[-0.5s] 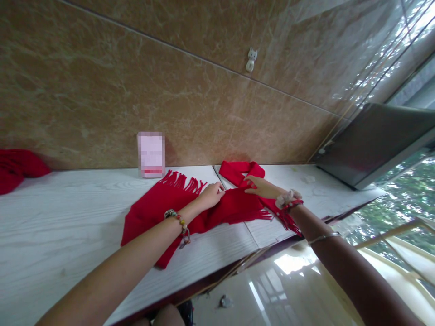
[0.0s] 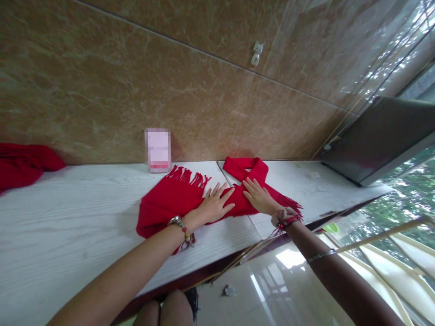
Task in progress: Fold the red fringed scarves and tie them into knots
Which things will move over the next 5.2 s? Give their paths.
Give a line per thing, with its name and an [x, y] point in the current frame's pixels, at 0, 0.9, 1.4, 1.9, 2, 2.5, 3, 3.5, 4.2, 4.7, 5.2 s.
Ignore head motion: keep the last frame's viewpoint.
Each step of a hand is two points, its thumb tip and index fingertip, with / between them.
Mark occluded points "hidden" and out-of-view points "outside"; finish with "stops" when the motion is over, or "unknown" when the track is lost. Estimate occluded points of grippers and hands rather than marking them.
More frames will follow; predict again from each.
red fringed scarf: [178, 206] [179, 214] [163, 232] [182, 211] [183, 211] [178, 211] [165, 210] [163, 211] [149, 212] [144, 214] [163, 219]
left hand: [233, 206]/[233, 191] [138, 205]/[149, 207] [90, 216]/[115, 194] [36, 208]/[46, 207] [42, 211]/[54, 209] [51, 203]/[69, 196] [34, 215]/[60, 198] [21, 225]/[48, 209] outside/[18, 249] [15, 248]/[7, 245] [101, 226]/[112, 206]

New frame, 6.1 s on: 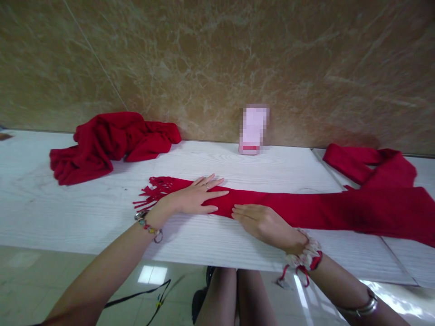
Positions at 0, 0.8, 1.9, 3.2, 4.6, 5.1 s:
left hand: [215, 209]/[227, 194] [218, 204]/[225, 191] [252, 218]/[261, 209] [256, 214]/[258, 194] [254, 214]/[256, 194] [260, 218]/[265, 199]
right hand: [241, 222]/[230, 217] [262, 217]/[251, 203] [298, 228]/[287, 210] [268, 208]/[265, 191] [376, 202]/[359, 193] [311, 194]/[300, 176]

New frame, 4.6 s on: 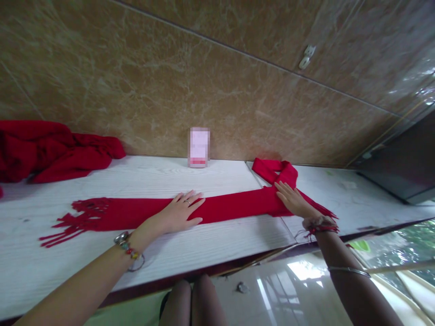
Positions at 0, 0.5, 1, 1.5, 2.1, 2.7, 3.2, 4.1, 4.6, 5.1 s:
red fringed scarf: [207, 209] [207, 209] [207, 209] [207, 209] [209, 208] [209, 207] [210, 208] [210, 209] [210, 210] [216, 209]
left hand: [201, 219]/[204, 201] [205, 221]/[210, 204] [171, 218]/[181, 204] [104, 212]/[113, 196] [94, 203]/[103, 205] [96, 218]/[111, 216] [98, 219]/[102, 222] [97, 214]/[94, 220] [92, 225]/[95, 229] [104, 223]/[114, 208]
right hand: [278, 195]/[271, 191] [239, 195]/[233, 182] [211, 207]/[205, 196] [210, 207]/[206, 196] [153, 224]/[139, 215] [154, 213]/[141, 212] [155, 221]/[144, 220] [158, 219]/[136, 220] [157, 223]/[137, 223] [155, 225]/[137, 225]

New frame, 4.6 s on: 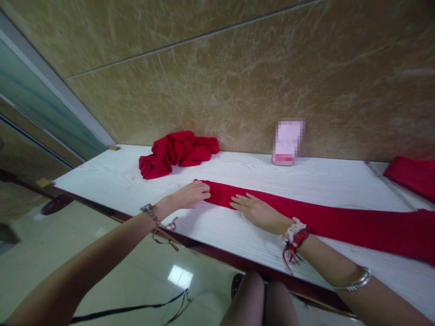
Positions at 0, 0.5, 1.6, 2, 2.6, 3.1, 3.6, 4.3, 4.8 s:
left hand: [204, 197]/[205, 201] [209, 198]/[214, 189] [223, 198]/[232, 189] [224, 198]/[232, 187] [221, 197]/[231, 188] [294, 225]/[305, 213] [293, 226]/[306, 216] [294, 230]/[304, 222] [219, 200]/[226, 191]
right hand: [242, 210]/[228, 205] [241, 211]/[228, 207] [264, 209]/[262, 193] [279, 205]/[279, 191] [315, 219]/[318, 203] [323, 222]/[322, 206] unknown

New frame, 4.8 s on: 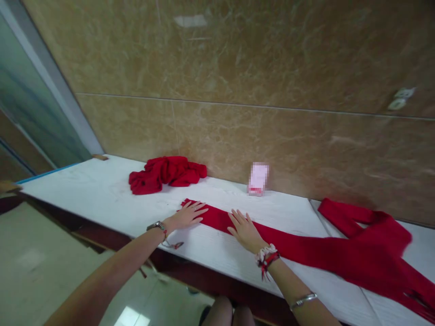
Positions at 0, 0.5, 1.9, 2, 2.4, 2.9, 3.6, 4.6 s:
red fringed scarf: [272, 239] [272, 239] [262, 235] stops
left hand: [202, 219]/[208, 212] [198, 216]/[202, 207] [193, 216]/[196, 218] [193, 214]/[196, 217] [191, 219]/[191, 221] [197, 218]/[203, 210] [196, 217]/[203, 207] [197, 216]/[203, 207]
right hand: [228, 228]/[227, 214] [210, 221]/[209, 211] [214, 224]/[205, 218] [214, 223]/[206, 217] [213, 224]/[204, 221] [205, 232]/[202, 220] [208, 225]/[212, 212] [239, 227]/[242, 215]

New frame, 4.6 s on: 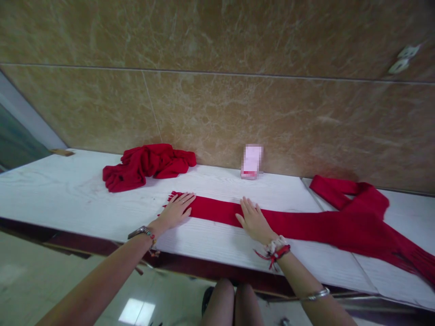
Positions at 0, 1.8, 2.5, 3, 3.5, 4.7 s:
red fringed scarf: [265, 222] [265, 222] [271, 220] [279, 215] [327, 199] [351, 224]
left hand: [189, 208]/[195, 197] [229, 213]/[235, 205] [270, 216]/[268, 215] [287, 209]/[280, 208] [339, 180]/[336, 178] [323, 225]/[347, 211]
right hand: [236, 214]/[239, 202] [366, 229]/[366, 216] [281, 233]/[277, 231] [288, 226]/[280, 217] [362, 208]/[336, 193] [397, 244]/[368, 223]

